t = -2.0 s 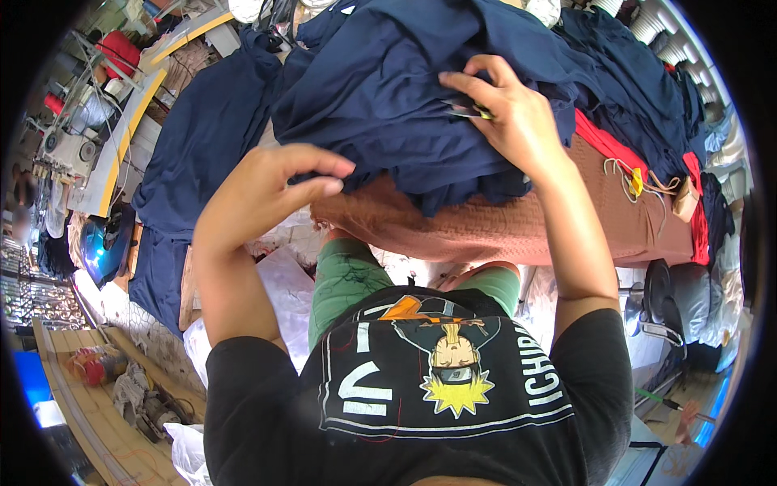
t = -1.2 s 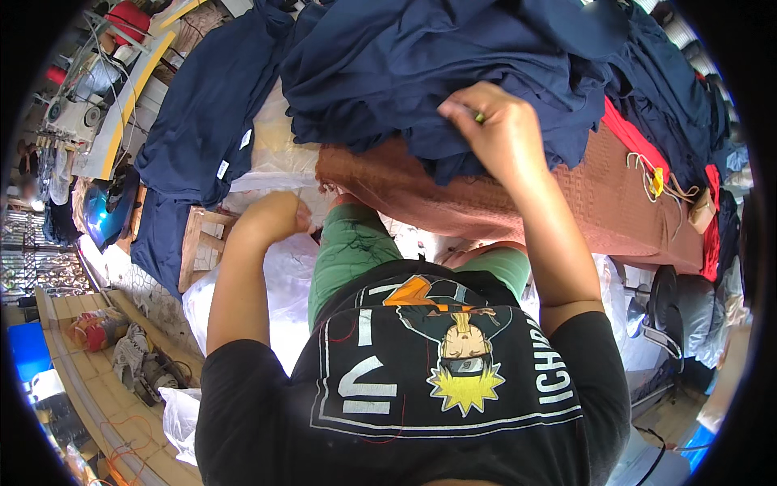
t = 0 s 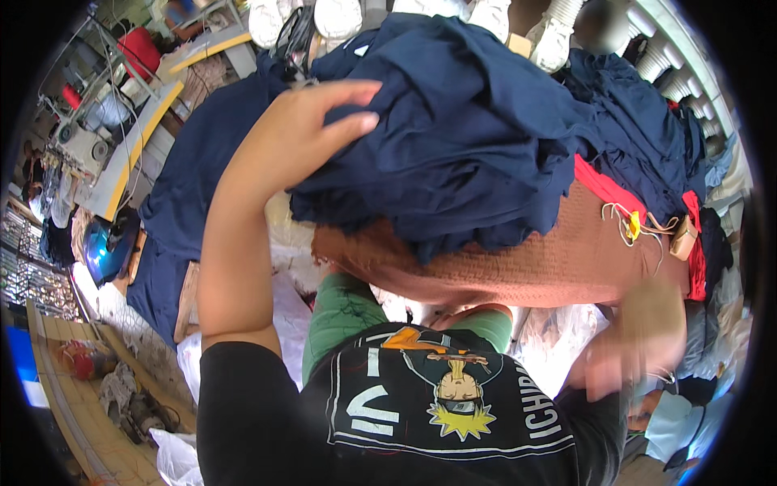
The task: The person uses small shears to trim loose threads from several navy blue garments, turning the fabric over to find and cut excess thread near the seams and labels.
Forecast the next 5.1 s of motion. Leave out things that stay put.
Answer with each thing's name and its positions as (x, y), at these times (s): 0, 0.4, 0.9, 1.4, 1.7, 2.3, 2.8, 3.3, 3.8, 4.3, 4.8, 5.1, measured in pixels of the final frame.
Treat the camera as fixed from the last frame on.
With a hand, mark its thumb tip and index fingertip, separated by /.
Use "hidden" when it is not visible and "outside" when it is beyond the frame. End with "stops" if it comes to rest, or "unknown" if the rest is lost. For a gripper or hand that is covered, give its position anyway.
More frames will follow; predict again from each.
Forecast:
small yellow-handled thread snips: (581, 127) (573, 51) (615, 152) (531, 103) (577, 138) (580, 172) (573, 195) (565, 195) (563, 196) (592, 212) (545, 224) (533, 231)
navy blue shirt with logo patch: (443, 128) (435, 110) (440, 152) (449, 163) (461, 172) (447, 166) (450, 167) (451, 165) (449, 167) (518, 180) (474, 159) (470, 157)
left hand: (368, 124)/(371, 85) (368, 26)/(358, 20) (366, 136)/(364, 134) (500, 122)/(495, 67) (514, 136)/(521, 113) (537, 168)/(542, 153) (532, 177)/(524, 175) (535, 178)/(524, 176) (535, 179)/(523, 175) (364, 180)/(386, 205) (504, 204)/(504, 184) (494, 192)/(492, 193)
right hand: (598, 358)/(584, 344) (545, 37)/(546, 31) (593, 142)/(589, 133) (500, 102)/(504, 91) (541, 128)/(535, 125) (538, 164)/(541, 159) (567, 199)/(570, 189) (551, 199)/(557, 190) (546, 201)/(553, 191) (558, 213)/(568, 190) (522, 221)/(525, 202) (516, 226)/(521, 216)

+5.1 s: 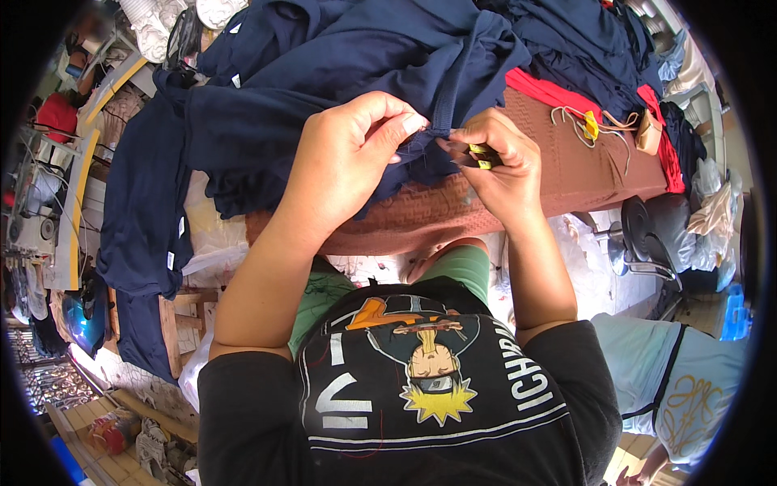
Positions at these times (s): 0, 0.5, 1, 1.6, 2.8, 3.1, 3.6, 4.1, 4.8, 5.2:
small yellow-handled thread snips: (474, 153) (487, 129) (511, 121) (484, 151) (541, 160) (508, 177) (483, 148) (489, 157) (485, 160) (441, 201)
navy blue shirt with logo patch: (364, 85) (358, 86) (359, 92) (362, 84) (329, 113) (329, 113) (355, 99) (364, 94) (347, 118) (347, 130)
left hand: (408, 118)/(411, 120) (409, 114)/(415, 120) (160, 279)/(249, 241) (377, 142)/(377, 109) (269, 257)/(265, 254) (374, 182)/(363, 160) (380, 125)/(377, 131) (397, 167)/(394, 130) (382, 202)/(387, 191) (385, 215)/(397, 200)
right hand: (452, 152)/(452, 138) (468, 142)/(485, 121) (485, 124)/(506, 108) (468, 156)/(473, 136) (507, 147)/(511, 122) (487, 174)/(478, 146) (446, 134)/(462, 137) (450, 139)/(467, 144) (452, 153)/(470, 132) (429, 207)/(436, 191)

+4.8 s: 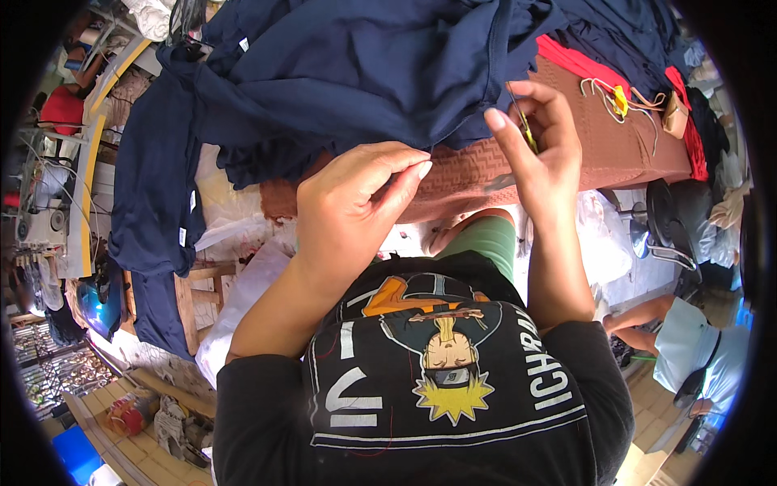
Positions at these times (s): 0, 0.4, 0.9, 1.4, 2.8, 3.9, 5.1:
small yellow-handled thread snips: (524, 124) (477, 166) (469, 165) (592, 123) (549, 78) (531, 84) (546, 56)
navy blue shirt with logo patch: (370, 73) (370, 85) (371, 82) (447, 75) (426, 20) stops
left hand: (411, 165)/(418, 153) (414, 180)/(429, 164) (414, 185)/(429, 171) (297, 114)/(345, 104) (444, 64)/(452, 27) (448, 75)/(452, 17) (437, 20)/(452, 33)
right hand: (489, 114)/(507, 93) (464, 173)/(473, 155) (455, 170)/(462, 149) (563, 114)/(584, 91) (499, 65)/(497, 81) (504, 89)/(524, 70) (527, 68)/(525, 37)

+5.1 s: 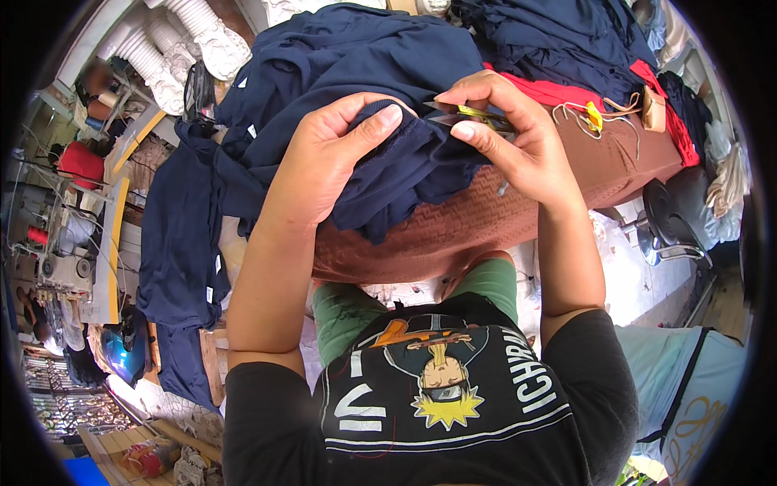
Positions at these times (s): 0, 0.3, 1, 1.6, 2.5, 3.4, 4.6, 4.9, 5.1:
small yellow-handled thread snips: (467, 115) (461, 135) (457, 131) (449, 143) (454, 146) (518, 104) (357, 147) (362, 149) (367, 147)
navy blue shirt with logo patch: (376, 109) (374, 102) (372, 110) (377, 108) (381, 109) (338, 111) (319, 107) stops
left hand: (382, 110)/(398, 115) (376, 106)/(391, 107) (405, 146)/(392, 115) (403, 146)/(379, 108) (410, 151)/(385, 109) (328, 440)/(354, 429) (281, 151)/(289, 154) (295, 155)/(292, 156) (296, 152)/(295, 154)
right hand: (453, 130)/(449, 104) (431, 147)/(432, 118) (430, 131)/(437, 112) (437, 154)/(439, 124) (446, 153)/(448, 133) (518, 115)/(524, 96) (327, 155)/(307, 135) (331, 160)/(328, 142) (341, 158)/(333, 146)

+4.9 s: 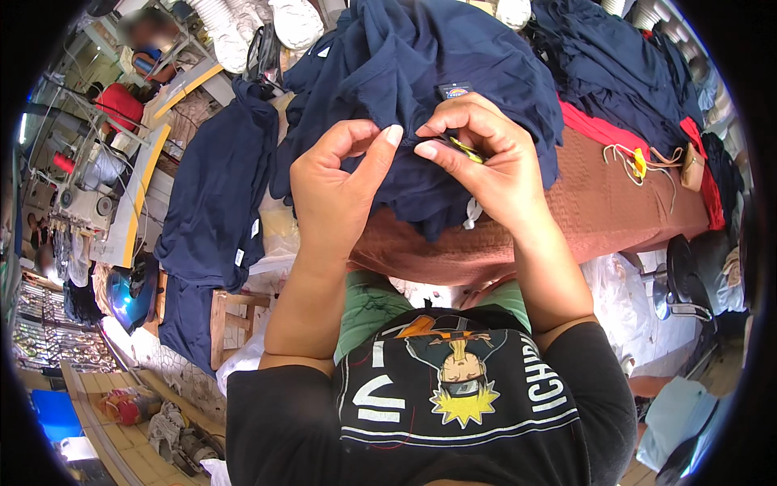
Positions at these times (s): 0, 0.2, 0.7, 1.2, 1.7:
small yellow-handled thread snips: (461, 147) (468, 147) (549, 158) (489, 70) (529, 8)
left hand: (394, 135)/(387, 135) (397, 133)/(392, 134) (395, 130)/(393, 131) (443, 91)/(422, 48) (374, 21)/(396, 28)
right hand: (428, 150)/(431, 132) (437, 151)/(438, 137) (480, 148)/(481, 158) (435, 65)/(440, 42) (479, 1)/(473, 15)

